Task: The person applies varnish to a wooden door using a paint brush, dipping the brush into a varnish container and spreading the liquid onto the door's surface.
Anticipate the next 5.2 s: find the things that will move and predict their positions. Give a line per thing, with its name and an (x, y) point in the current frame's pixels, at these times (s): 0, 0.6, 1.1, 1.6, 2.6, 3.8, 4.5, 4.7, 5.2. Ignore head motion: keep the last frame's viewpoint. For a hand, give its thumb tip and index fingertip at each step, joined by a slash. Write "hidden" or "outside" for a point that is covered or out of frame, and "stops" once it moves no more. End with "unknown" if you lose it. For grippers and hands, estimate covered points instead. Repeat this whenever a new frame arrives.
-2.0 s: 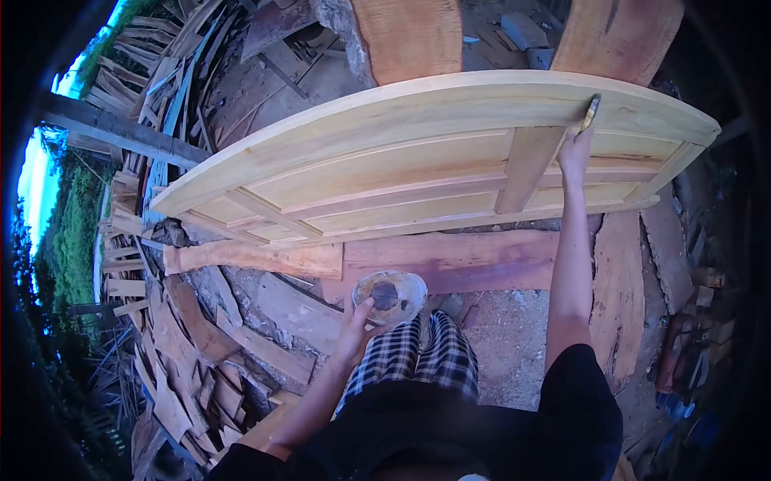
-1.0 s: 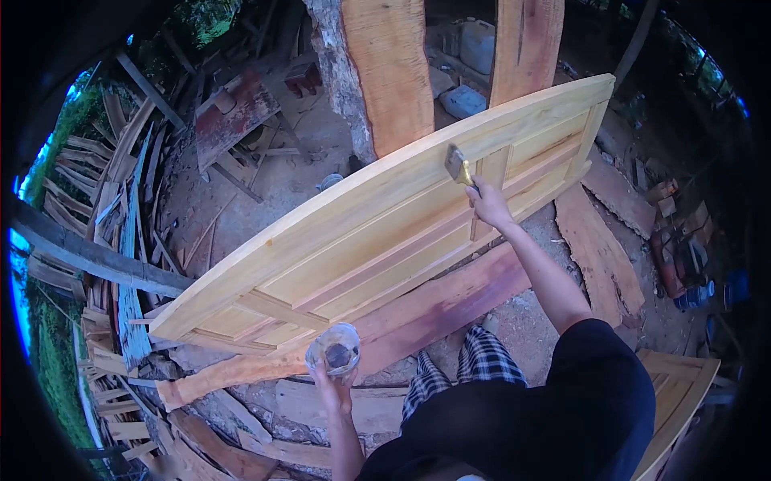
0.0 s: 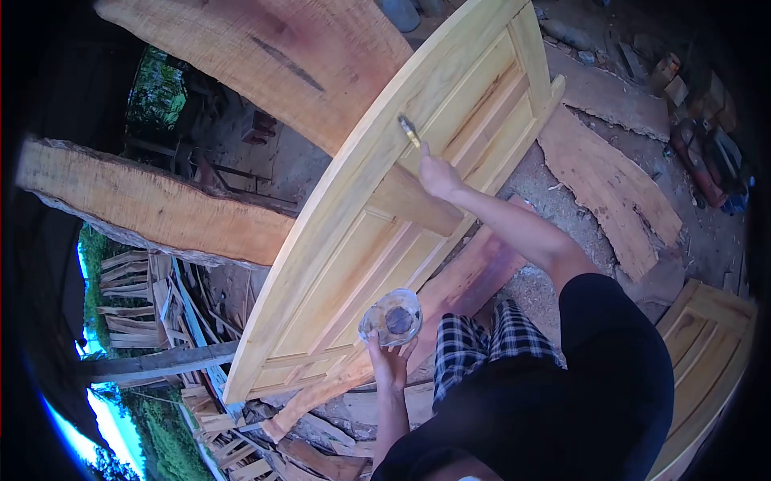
yellow-handled paint brush: (411, 133) (500, 43) (428, 113) outside outside (386, 100) outside (531, 39) (436, 161)
clear plastic varnish container: (392, 319) (419, 250) (409, 167) (404, 177) (498, 137) (527, 245) (501, 258) (503, 221) (542, 285)
left hand: (372, 332)/(377, 322) (396, 252)/(405, 256) (384, 168)/(397, 178) (382, 179)/(389, 193) (491, 135)/(486, 159) (532, 266)/(520, 261) (494, 276)/(492, 272) (500, 234)/(494, 240) (541, 297)/(535, 301)
right hand: (428, 166)/(428, 146) (509, 57)/(506, 46) (446, 134)/(446, 110) (539, 13)/(531, 5) (537, 11)/(533, 1) (409, 92)/(411, 96) (523, 1)/outside (537, 52)/(537, 47) (455, 186)/(453, 166)

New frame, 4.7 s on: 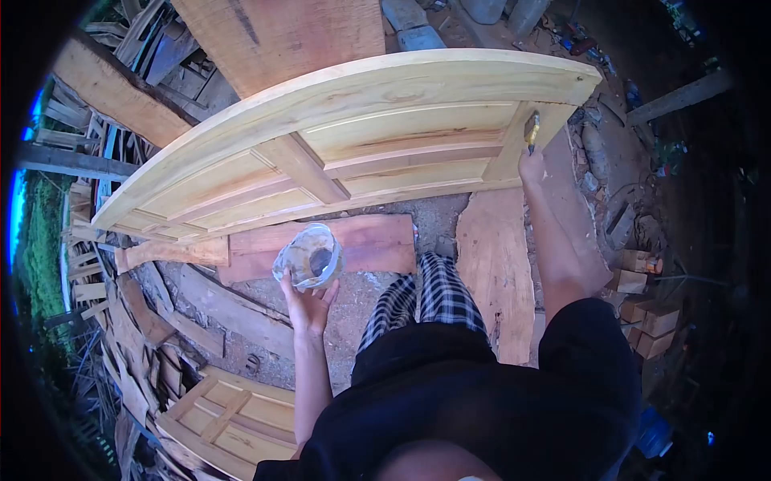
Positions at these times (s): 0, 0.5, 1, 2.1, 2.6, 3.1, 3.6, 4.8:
yellow-handled paint brush: (532, 132) (334, 153) (422, 144) (432, 174) (413, 177) (417, 183) (413, 190) (340, 226)
clear plastic varnish container: (308, 257) (307, 322) (330, 279) (334, 290) (374, 269) (369, 284) (374, 283) (363, 290)
left hand: (285, 271)/(297, 262) (289, 332)/(299, 326) (306, 284)/(319, 275) (315, 289)/(325, 289) (361, 264)/(364, 266) (355, 278)/(359, 285) (361, 276)/(363, 283) (352, 283)/(349, 291)
right hand: (523, 146)/(530, 142) (329, 186)/(344, 168) (436, 155)/(437, 153) (442, 190)/(447, 185) (405, 202)/(411, 198) (429, 196)/(431, 193) (398, 202)/(406, 201) (349, 241)/(349, 237)

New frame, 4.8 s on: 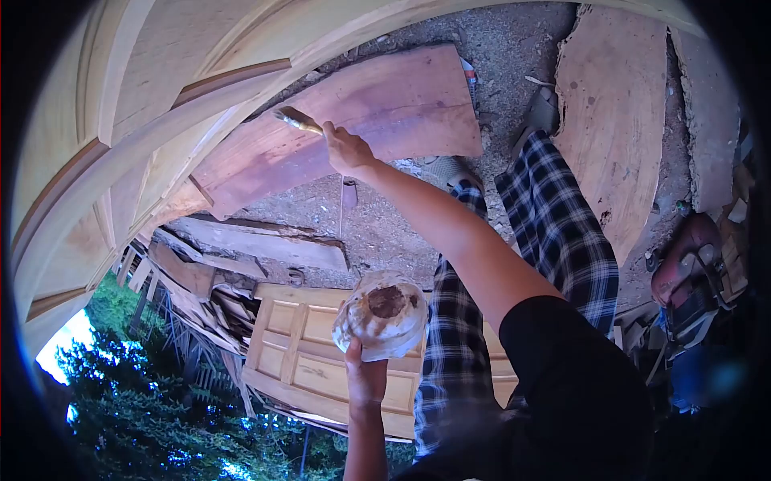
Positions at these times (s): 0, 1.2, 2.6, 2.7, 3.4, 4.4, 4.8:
yellow-handled paint brush: (301, 121) (691, 48) hidden hidden hidden hidden hidden
clear plastic varnish container: (381, 316) (574, 265) (724, 377) hidden hidden hidden hidden
left hand: (350, 339)/(356, 309) (584, 298)/(539, 247) unknown
right hand: (331, 146)/(330, 133) (681, 45)/(678, 46) unknown

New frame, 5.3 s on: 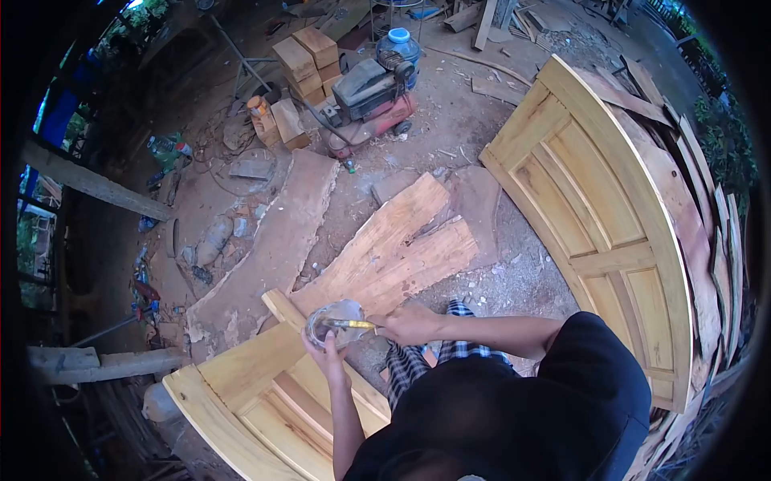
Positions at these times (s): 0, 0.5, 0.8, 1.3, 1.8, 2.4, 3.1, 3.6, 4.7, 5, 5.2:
yellow-handled paint brush: (347, 323) (521, 263) (588, 250) (650, 233) (550, 81) (636, 219) (624, 136) (596, 92) (552, 109) (533, 106) (520, 132)
clear plastic varnish container: (335, 326) (493, 266) (514, 246) (522, 211) (482, 190) (543, 181) (542, 173) (533, 171) (543, 189) (517, 214) (512, 240)
left hand: (331, 333)/(307, 328) (500, 270)/(463, 248) (516, 240)/(486, 232) (522, 201)/(496, 198) (480, 180)/(459, 184) (543, 169)/(525, 173) (540, 163)/(523, 164) (531, 161)/(512, 163) (544, 178)/(522, 183) (516, 205)/(497, 219) (508, 234)/(496, 244)
right hand: (385, 334)/(377, 319) (543, 278)/(537, 268) (589, 270)/(582, 270) (640, 231)/(637, 237) (541, 90)/(543, 96) (632, 229)/(629, 236) (620, 158)/(627, 144) (604, 101)/(600, 96) (547, 122)/(551, 125) (537, 115)/(534, 121) (520, 143)/(518, 148)

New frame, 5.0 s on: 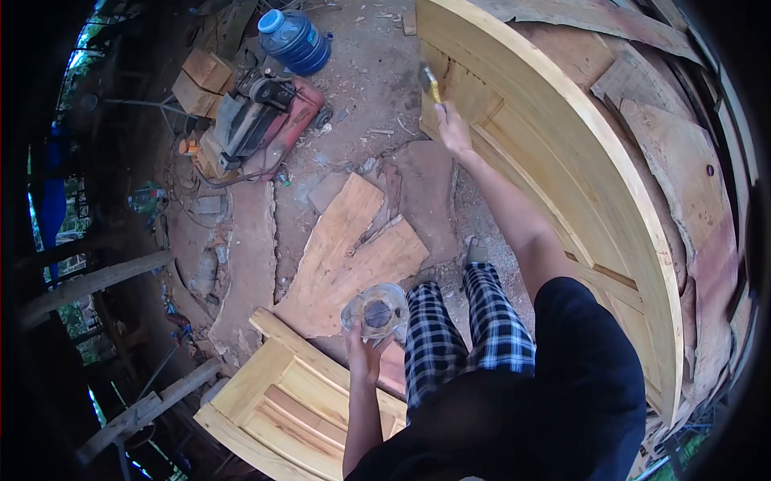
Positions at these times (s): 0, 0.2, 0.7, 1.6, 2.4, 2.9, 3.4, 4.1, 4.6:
yellow-handled paint brush: (431, 85) (442, 110) (422, 127) (446, 156) (581, 285) (472, 160) (578, 265) (531, 170) (592, 267)
clear plastic varnish container: (376, 313) (400, 312) (391, 307) (397, 315) (385, 308) (396, 308) (422, 305) (413, 297) (414, 297)
left hand: (353, 324)/(356, 314) (384, 317)/(385, 313) (379, 310)/(381, 310) (389, 317)/(375, 315) (376, 309)/(364, 291) (386, 309)/(375, 287) (413, 308)/(399, 282) (406, 301)/(388, 274) (405, 299)/(390, 275)
right hand: (436, 105)/(440, 109) (443, 131)/(446, 134) (425, 131)/(418, 135) (444, 164)/(439, 171) (578, 288)/(567, 290) (469, 175)/(457, 190) (566, 279)/(574, 276) (528, 193)/(529, 193) (576, 267)/(579, 269)

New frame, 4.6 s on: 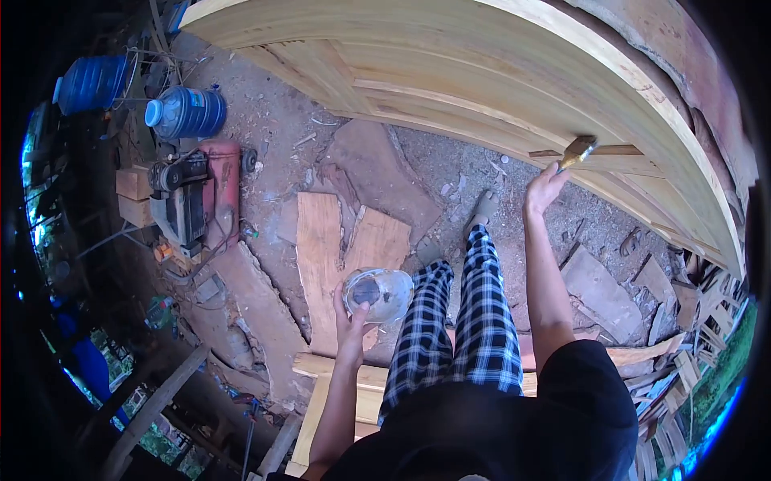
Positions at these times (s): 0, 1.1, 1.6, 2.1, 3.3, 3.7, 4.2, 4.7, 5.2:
yellow-handled paint brush: (575, 153) (527, 166) (376, 127) (569, 180) (504, 161) (451, 147) (391, 224) (539, 244) (561, 172)
clear plastic varnish container: (377, 295) (402, 284) (395, 295) (401, 279) (407, 273) (406, 277) (387, 269) (462, 252) (525, 259)
left hand: (364, 304)/(343, 284) (393, 290)/(373, 279) (386, 297)/(369, 299) (392, 287)/(377, 282) (400, 279)/(383, 279) (398, 278)/(385, 282) (374, 277)/(368, 273) (454, 259)/(430, 238) (527, 262)/(506, 253)
right hand: (555, 164)/(561, 164) (513, 175)/(514, 177) (377, 142)/(381, 135) (556, 193)/(563, 193) (501, 177)/(505, 176) (434, 152)/(436, 151) (414, 235)/(414, 234) (548, 270)/(540, 262) (557, 174)/(553, 176)

